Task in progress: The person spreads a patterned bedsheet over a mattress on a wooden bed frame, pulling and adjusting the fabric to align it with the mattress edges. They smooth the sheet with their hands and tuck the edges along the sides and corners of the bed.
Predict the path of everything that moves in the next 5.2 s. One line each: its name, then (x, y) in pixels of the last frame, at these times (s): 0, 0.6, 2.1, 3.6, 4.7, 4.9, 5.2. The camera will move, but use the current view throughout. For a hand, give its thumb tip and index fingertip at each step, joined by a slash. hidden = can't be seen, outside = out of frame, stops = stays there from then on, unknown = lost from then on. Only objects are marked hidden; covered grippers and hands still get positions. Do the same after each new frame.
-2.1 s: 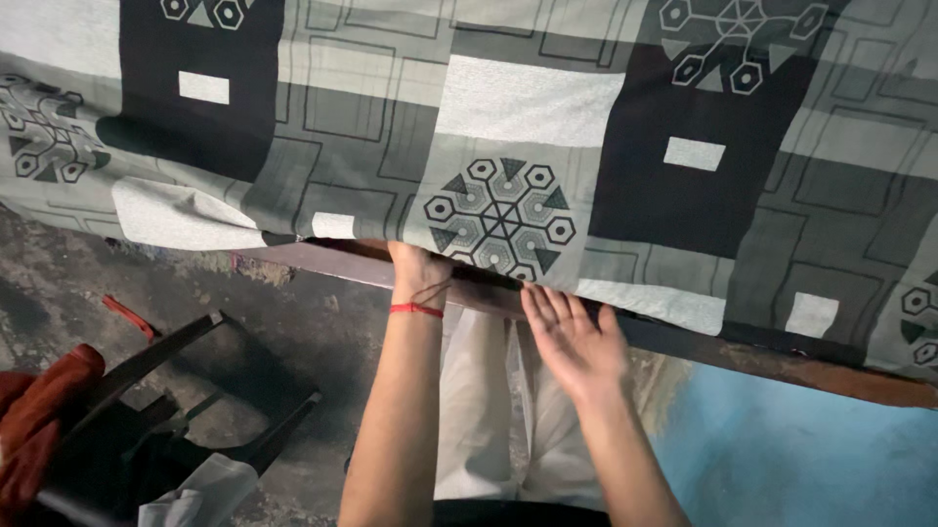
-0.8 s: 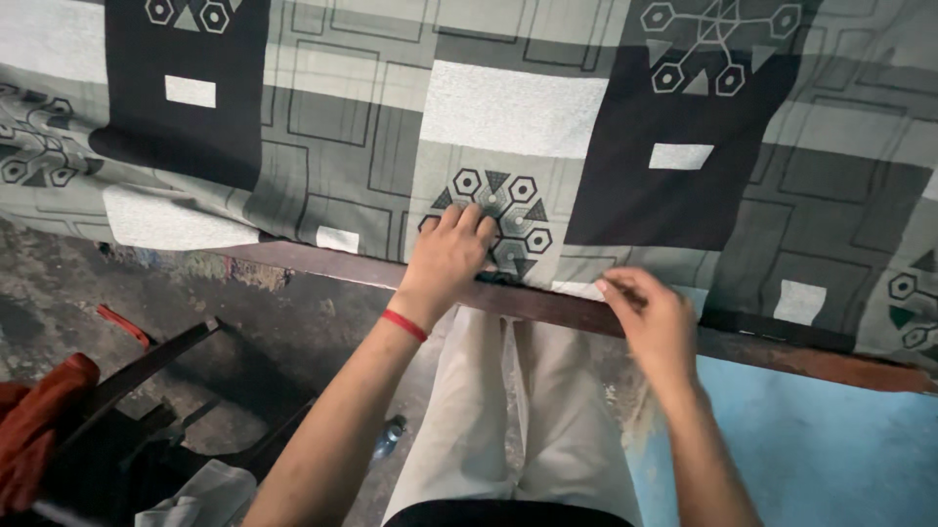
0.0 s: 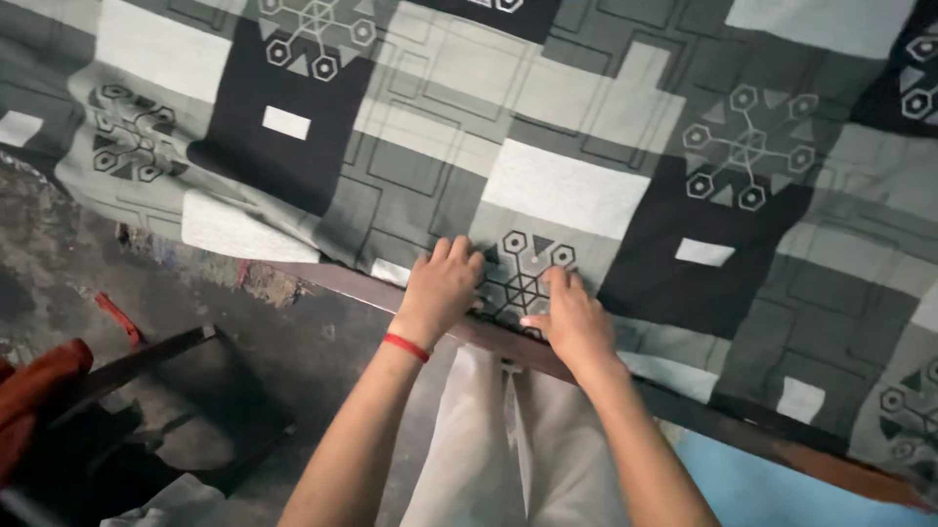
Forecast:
grey, black and white patterned bedsheet: (528, 154) (482, 121) (353, 99) (242, 97) (218, 104) (212, 101) (204, 100)
left hand: (473, 301)/(473, 267) (435, 273)/(430, 240) (131, 191)/(76, 214) (69, 146)/(92, 160) (52, 139)/(67, 139) (40, 145)/(55, 141) (36, 154)/(41, 146)
right hand: (526, 319)/(551, 280) (443, 279)/(462, 252) (439, 276)/(446, 253) (178, 251)/(181, 217) (167, 237)/(163, 224) (158, 235)/(161, 225) (147, 235)/(144, 206)

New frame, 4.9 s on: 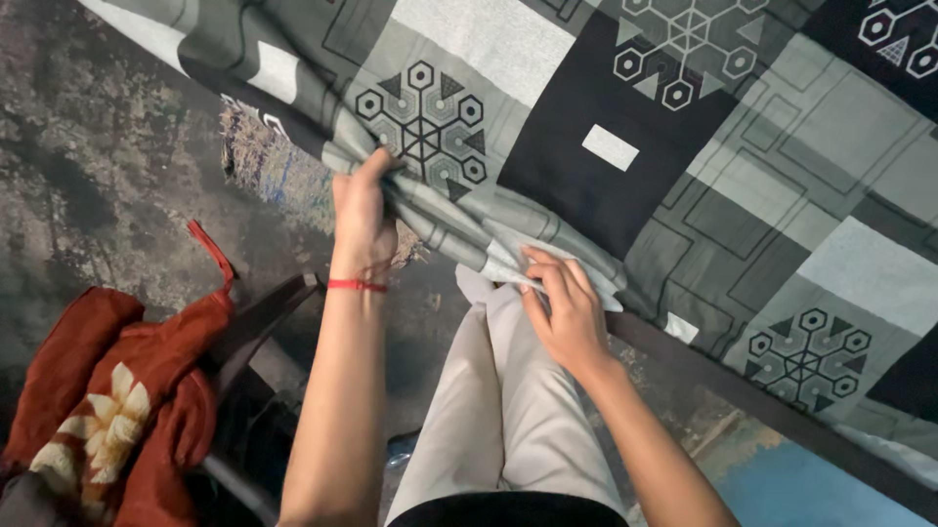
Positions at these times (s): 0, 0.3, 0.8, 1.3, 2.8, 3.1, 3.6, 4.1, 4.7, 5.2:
grey, black and white patterned bedsheet: (645, 154) (641, 153) (632, 147) (630, 139) (564, 20) (476, 14) outside outside outside outside
left hand: (386, 149)/(389, 141) (380, 159)/(381, 147) (356, 104)/(380, 95) (342, 82)/(356, 77) (247, 51)/(250, 58) (208, 43)/(234, 75) outside outside (160, 58)/(205, 78) outside/(119, 16)
right hand: (525, 285)/(533, 275) (517, 284)/(519, 252) (490, 235)/(515, 201) (476, 211)/(491, 198) (418, 205)/(422, 178) (307, 132)/(314, 101) (313, 99)/(349, 64) (305, 92)/(338, 49) (257, 132)/(280, 135) (335, 135)/(338, 149)

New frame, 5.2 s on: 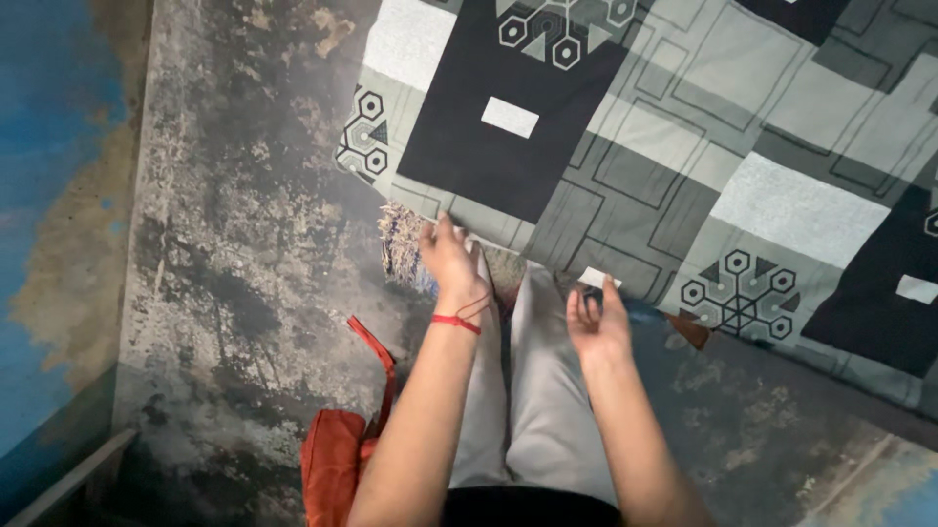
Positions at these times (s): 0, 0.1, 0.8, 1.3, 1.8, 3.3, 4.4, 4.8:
grey, black and white patterned bedsheet: (674, 161) (674, 163) (657, 162) (658, 161) (654, 151) (732, 87) outside outside
left hand: (443, 217)/(435, 217) (437, 213)/(434, 210) (386, 164)/(443, 167) (409, 111)/(433, 107) (381, 58)/(400, 54) (524, 116)/(512, 53) outside outside
right hand: (609, 282)/(601, 289) (613, 283)/(606, 287) (674, 272)/(624, 257) (649, 255)/(621, 240) (639, 257)/(605, 243) (607, 147)/(662, 99) (619, 138)/(672, 92) outside

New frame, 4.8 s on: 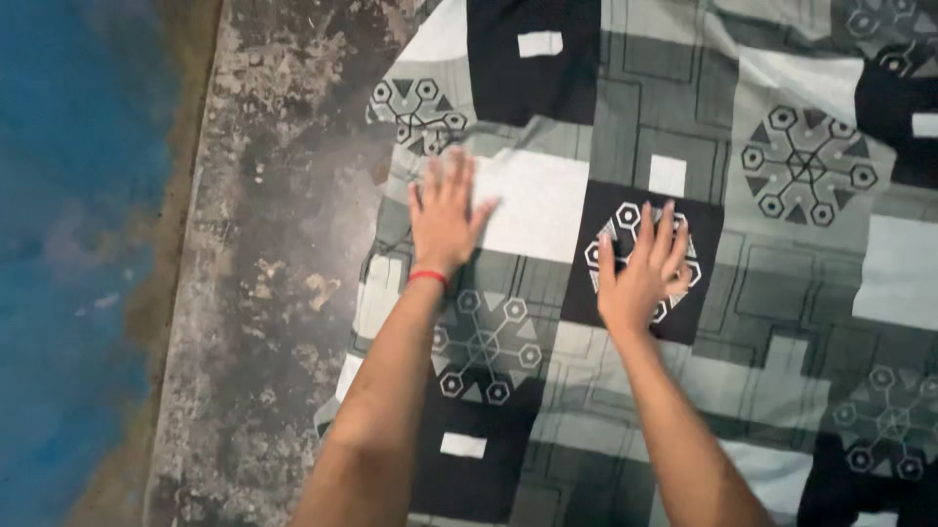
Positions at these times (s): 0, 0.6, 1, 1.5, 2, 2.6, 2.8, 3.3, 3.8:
grey, black and white patterned bedsheet: (660, 249) (683, 125) (702, 90) (708, 102) (671, 160) (669, 268) (702, 267) (751, 108) (751, 108)
left hand: (494, 201)/(466, 157) (425, 39)/(411, 34) outside (546, 126)/(517, 77) (492, 268)/(462, 217) (397, 455)/(352, 417) (359, 497)/(316, 471) outside outside
right hand: (603, 241)/(646, 212) (602, 195)/(638, 167) (607, 192)/(640, 164) (607, 193)/(641, 164) (605, 198)/(639, 170) (542, 406)/(576, 367) outside/(568, 479) outside outside

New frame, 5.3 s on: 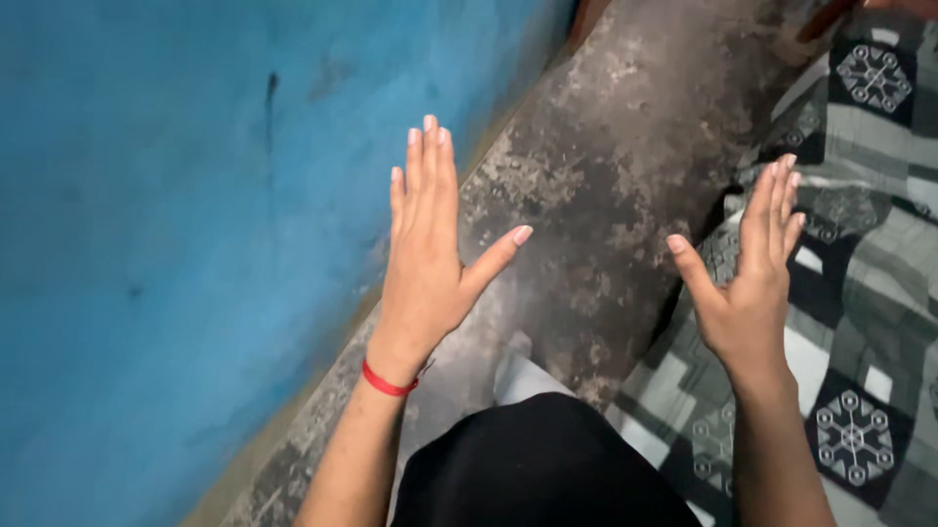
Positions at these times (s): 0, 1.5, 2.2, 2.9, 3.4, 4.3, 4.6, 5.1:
orange-brown door with sliding bolt: (586, 22) (586, 22) outside outside outside outside outside outside
right hand: (671, 244)/(767, 168) outside outside outside outside outside outside outside

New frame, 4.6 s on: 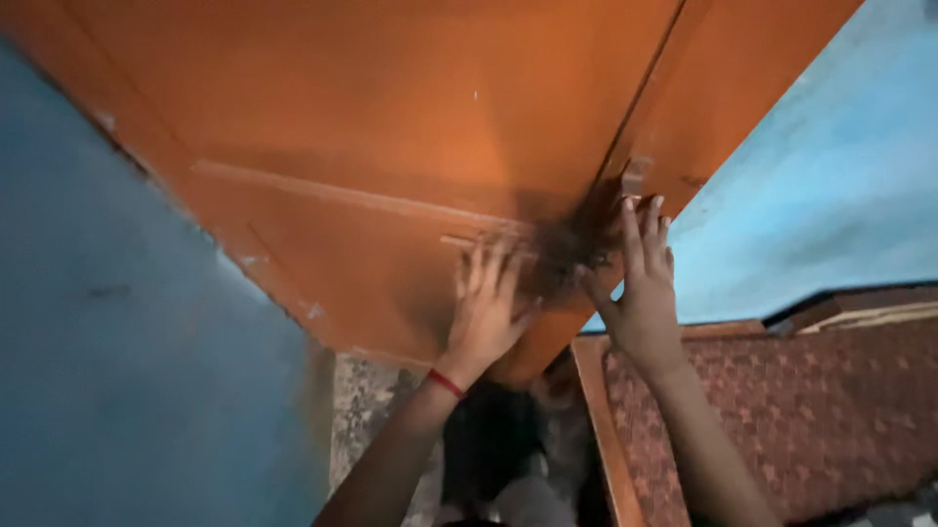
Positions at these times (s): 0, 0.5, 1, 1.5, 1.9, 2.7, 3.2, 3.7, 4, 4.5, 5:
orange-brown door with sliding bolt: (432, 161) (428, 100) (410, 74) (415, 68) (419, 74) (419, 74) (419, 74) hidden hidden hidden hidden
left hand: (541, 299)/(521, 242) (533, 208)/(504, 200) (535, 187)/(535, 197) (564, 200)/(560, 187) (556, 209)/(550, 175) (660, 360)/(670, 339) outside outside outside unknown
right hand: (579, 271)/(629, 202) (569, 186)/(609, 120) (563, 164)/(590, 123) (567, 163)/(594, 113) (584, 234)/(617, 179) (723, 483)/(823, 473) outside outside unknown

